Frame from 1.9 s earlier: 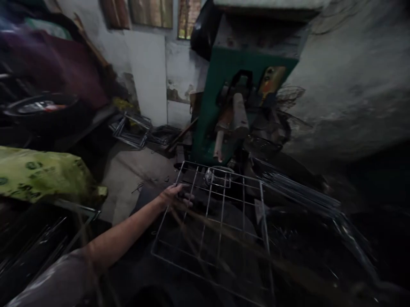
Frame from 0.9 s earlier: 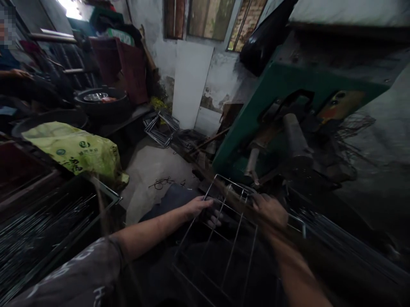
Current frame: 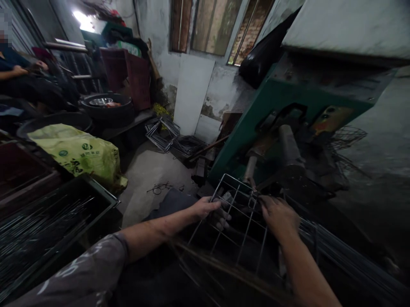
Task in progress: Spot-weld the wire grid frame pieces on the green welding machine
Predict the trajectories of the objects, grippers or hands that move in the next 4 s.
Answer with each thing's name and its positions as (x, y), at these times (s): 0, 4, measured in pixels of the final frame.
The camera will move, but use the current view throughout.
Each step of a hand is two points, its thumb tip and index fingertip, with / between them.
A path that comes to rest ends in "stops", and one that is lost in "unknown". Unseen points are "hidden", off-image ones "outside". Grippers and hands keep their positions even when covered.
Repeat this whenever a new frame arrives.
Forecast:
left hand: (220, 203)/(226, 205) (194, 210)/(199, 210)

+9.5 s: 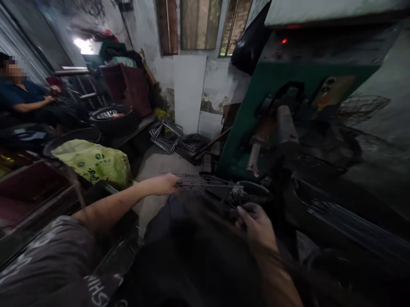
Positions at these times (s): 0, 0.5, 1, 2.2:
rectangular wire grid frame: (215, 185) (237, 190) (244, 191) (245, 180)
left hand: (183, 189)/(179, 190) (207, 193)/(203, 194) (214, 195)/(208, 196) (219, 187)/(212, 190)
right hand: (237, 205)/(243, 208) (247, 192)/(255, 199) (254, 193)/(260, 198) (253, 179)/(260, 183)

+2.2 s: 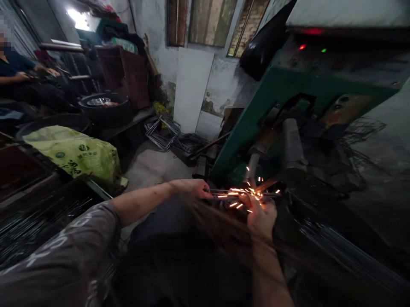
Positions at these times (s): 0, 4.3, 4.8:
rectangular wire grid frame: (242, 194) (261, 205) (262, 201)
left hand: (213, 200)/(205, 201) (232, 205)/(224, 205) (237, 201)/(228, 202)
right hand: (251, 195)/(256, 199) (244, 206)/(243, 208) (245, 200)/(246, 203)

